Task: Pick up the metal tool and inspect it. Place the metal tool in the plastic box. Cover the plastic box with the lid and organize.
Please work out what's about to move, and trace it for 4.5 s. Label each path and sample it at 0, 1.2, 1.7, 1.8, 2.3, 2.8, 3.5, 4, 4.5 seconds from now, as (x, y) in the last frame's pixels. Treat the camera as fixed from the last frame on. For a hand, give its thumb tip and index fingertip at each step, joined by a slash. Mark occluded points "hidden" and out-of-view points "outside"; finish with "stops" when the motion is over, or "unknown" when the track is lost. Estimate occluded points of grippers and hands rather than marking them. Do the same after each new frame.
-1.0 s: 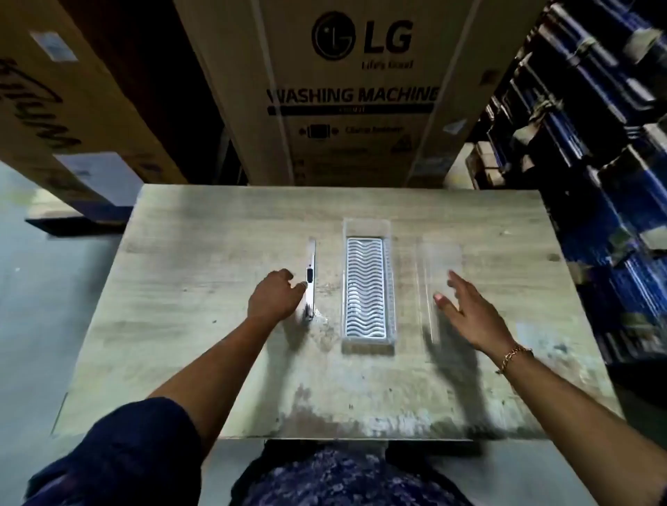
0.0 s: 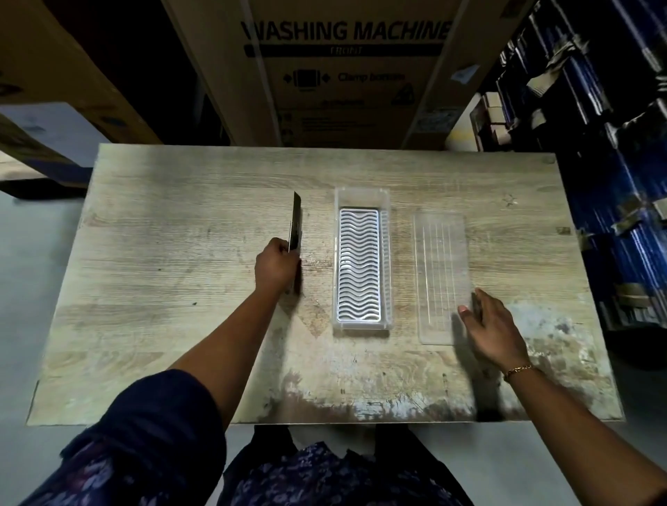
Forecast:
metal utility knife: (296, 240) (283, 203) (281, 277) (269, 254) (288, 239) (359, 262) stops
clear plastic lid: (443, 276) (443, 276) (443, 276) (443, 276) (443, 276) (443, 276) (443, 276) (461, 260) (365, 258)
left hand: (296, 251)/(293, 252) (271, 231)/(291, 199) (268, 277)/(284, 279) (258, 273)/(281, 241) (278, 242)/(294, 228) (358, 270)/(354, 265) (342, 271)/(345, 269) (347, 267)/(352, 261) (335, 271)/(337, 257)
right hand: (462, 307)/(477, 291) (456, 320)/(473, 297) (454, 323)/(470, 300) (454, 325)/(469, 300) (454, 325)/(470, 300) (453, 326)/(469, 300) (414, 313)/(472, 288) (475, 264)/(489, 258) (387, 270)/(394, 270)

